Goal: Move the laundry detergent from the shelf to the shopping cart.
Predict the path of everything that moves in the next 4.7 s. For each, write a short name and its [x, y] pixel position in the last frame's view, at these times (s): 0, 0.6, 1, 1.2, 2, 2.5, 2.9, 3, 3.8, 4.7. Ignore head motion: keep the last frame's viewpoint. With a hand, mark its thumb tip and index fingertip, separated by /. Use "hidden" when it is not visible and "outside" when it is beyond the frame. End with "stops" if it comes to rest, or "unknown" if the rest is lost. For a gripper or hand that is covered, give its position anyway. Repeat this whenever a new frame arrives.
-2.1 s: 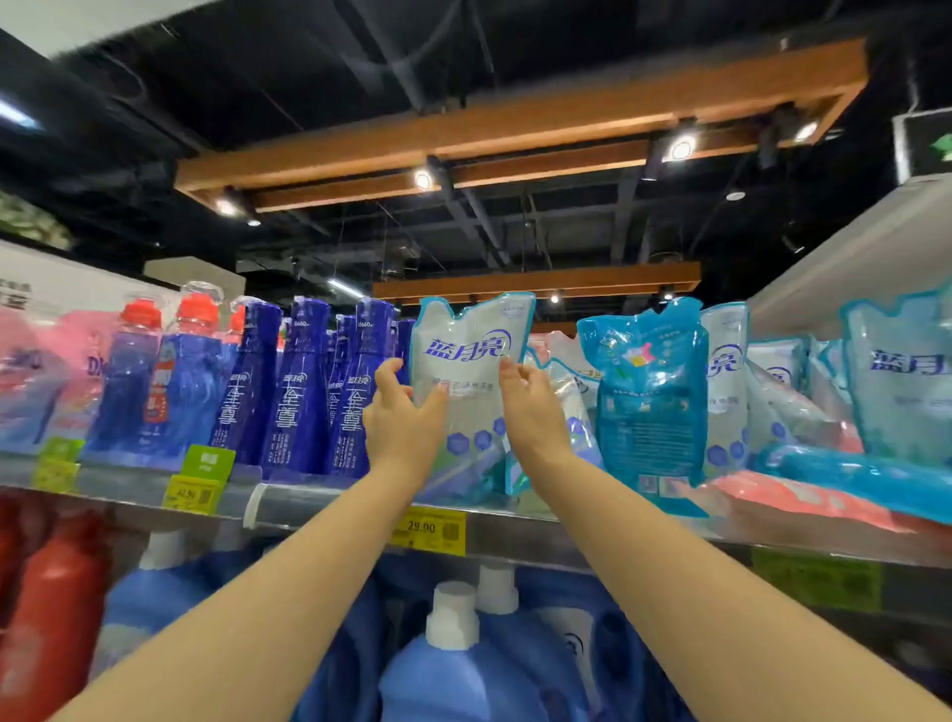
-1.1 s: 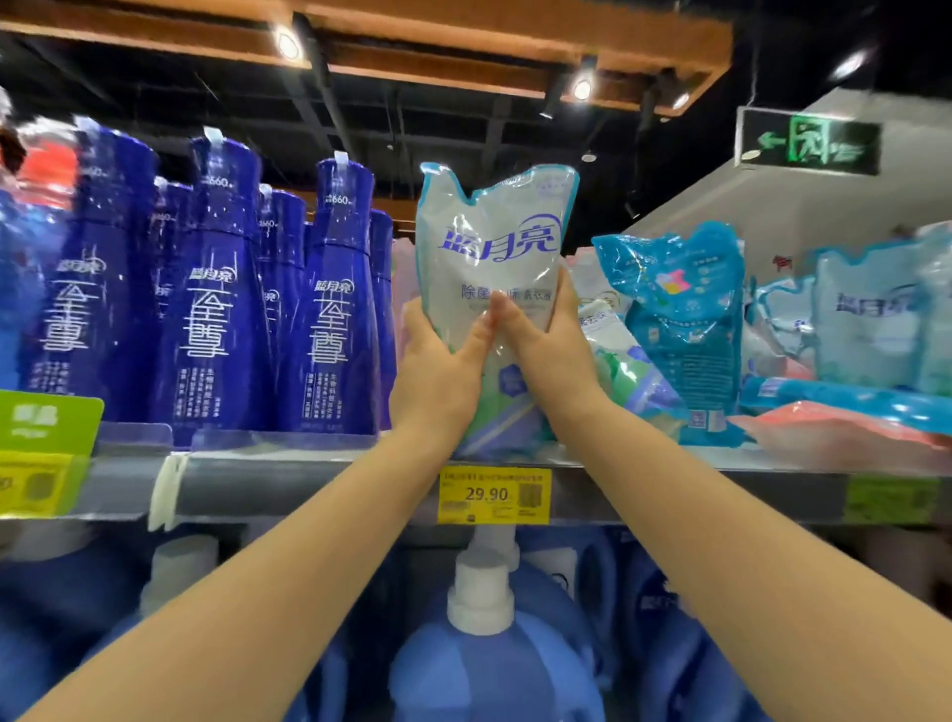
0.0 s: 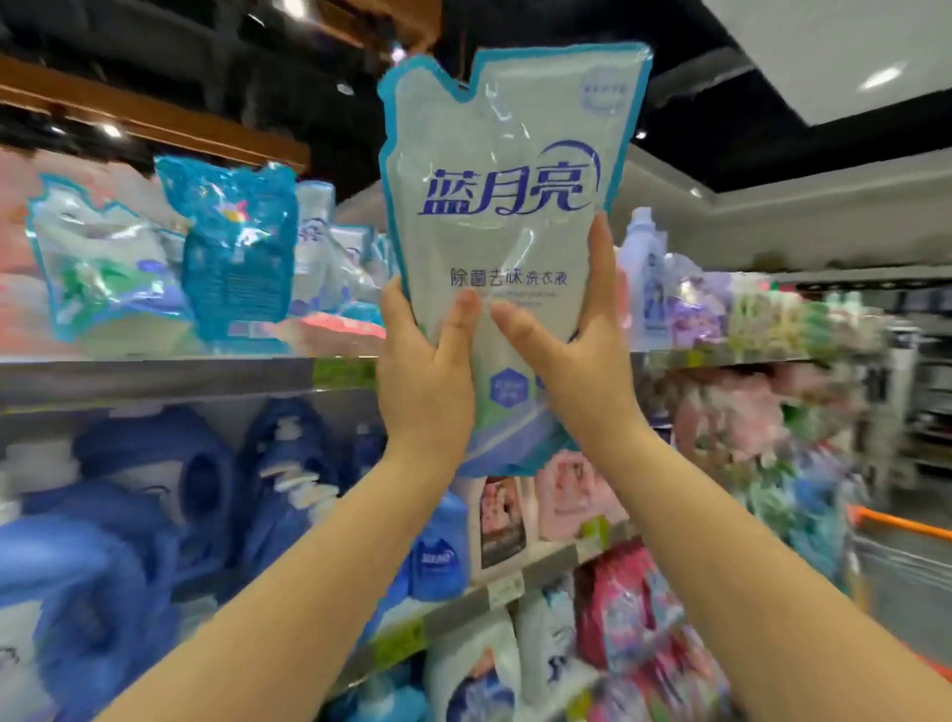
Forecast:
white detergent pouch with blue trim: [506, 265] outside outside outside outside outside stops
left hand: [469, 288]/[427, 265] [944, 518]/[902, 500] outside outside outside outside outside outside [729, 530]/[749, 557] [213, 294]/[229, 303]
right hand: [494, 306]/[581, 215] outside outside outside outside outside outside outside [729, 557]/[745, 574] [276, 306]/[272, 288]

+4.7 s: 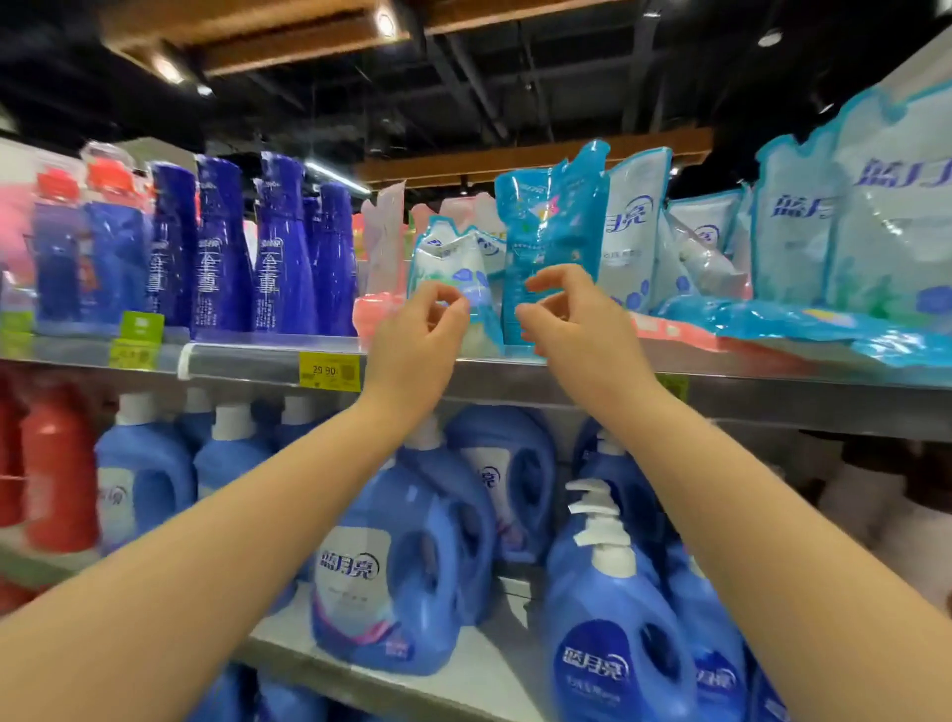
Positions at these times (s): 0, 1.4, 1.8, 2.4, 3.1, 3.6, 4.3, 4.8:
white detergent pouch with blue trim: [454, 280] [429, 260] [383, 173] hidden hidden hidden hidden hidden
left hand: [462, 294]/[473, 302] [415, 221]/[390, 186] [371, 161]/[312, 99] unknown
right hand: [516, 304]/[518, 283] [385, 222]/[452, 215] [363, 180]/[411, 138] unknown

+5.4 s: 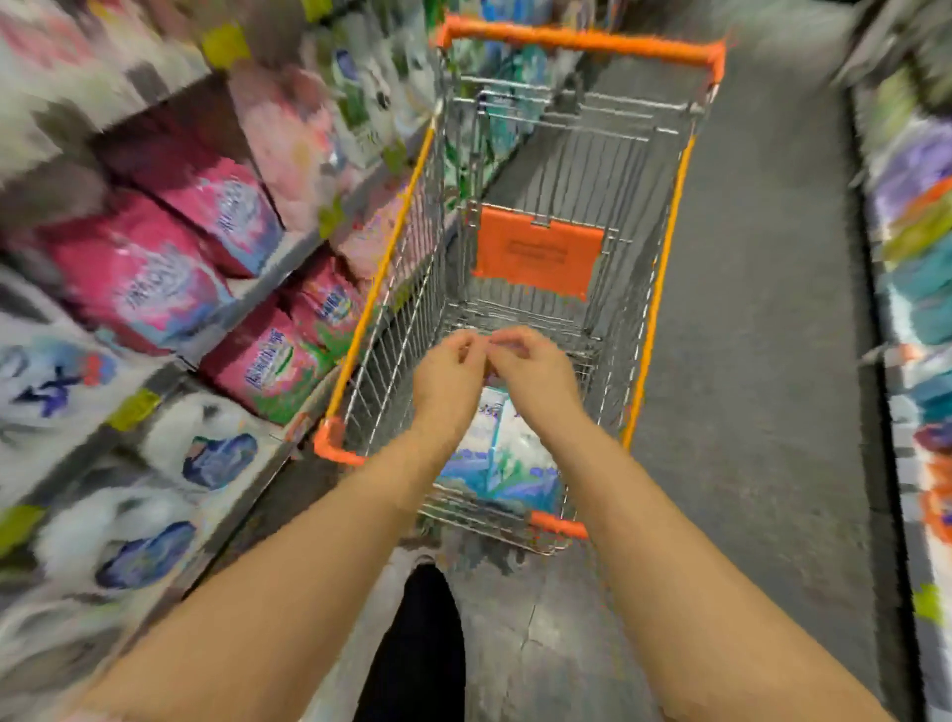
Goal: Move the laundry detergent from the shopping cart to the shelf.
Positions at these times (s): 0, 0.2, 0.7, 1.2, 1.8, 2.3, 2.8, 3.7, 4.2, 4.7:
left hand: [483, 343]/[496, 354] [326, 344]/[352, 354] unknown
right hand: [483, 351]/[479, 341] [330, 355]/[322, 349] unknown

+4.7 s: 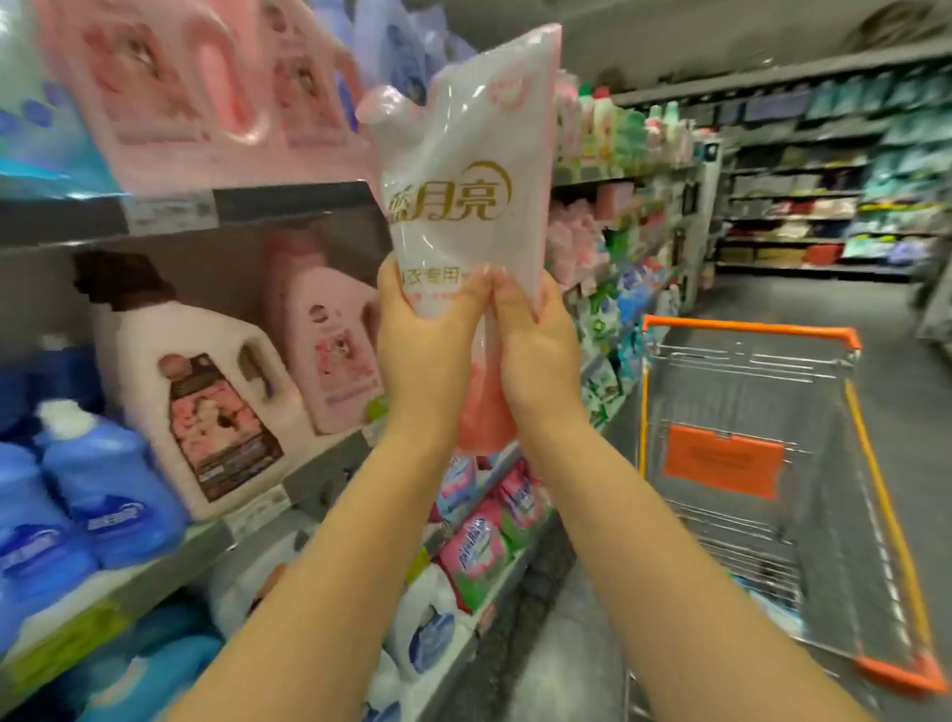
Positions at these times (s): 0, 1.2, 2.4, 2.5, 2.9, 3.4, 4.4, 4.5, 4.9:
pink and white detergent pouch: [464, 246] [690, 593] [660, 628] stops
left hand: [490, 264]/[437, 242] [696, 586]/[680, 576] [730, 512]/[731, 512] [716, 507]/[725, 508] [459, 495]/[470, 517] outside outside outside unknown
right hand: [495, 266]/[491, 251] [698, 587]/[698, 594] [721, 517]/[704, 517] [715, 517]/[696, 510] [452, 512]/[435, 525] outside outside outside unknown

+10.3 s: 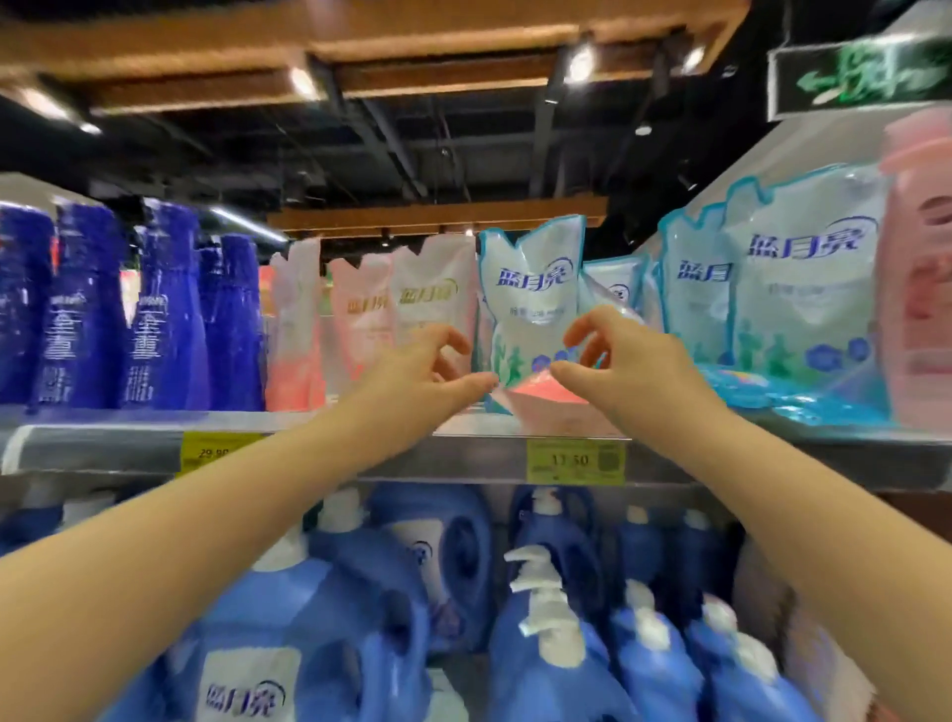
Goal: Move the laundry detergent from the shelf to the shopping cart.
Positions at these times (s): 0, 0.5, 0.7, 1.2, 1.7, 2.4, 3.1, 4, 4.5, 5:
pink and white detergent pouch: [558, 405] [568, 397] [566, 400] [447, 392] [455, 365] [658, 297] hidden hidden hidden hidden
left hand: [498, 371]/[483, 350] [576, 410]/[590, 366] [559, 389]/[566, 385] [398, 363]/[422, 350] [457, 374]/[454, 343] [682, 282]/[613, 228] unknown
right hand: [550, 360]/[563, 349] [566, 375]/[570, 377] [550, 396]/[573, 385] [541, 395]/[543, 396] [470, 329]/[482, 322] [655, 302]/[887, 201] unknown

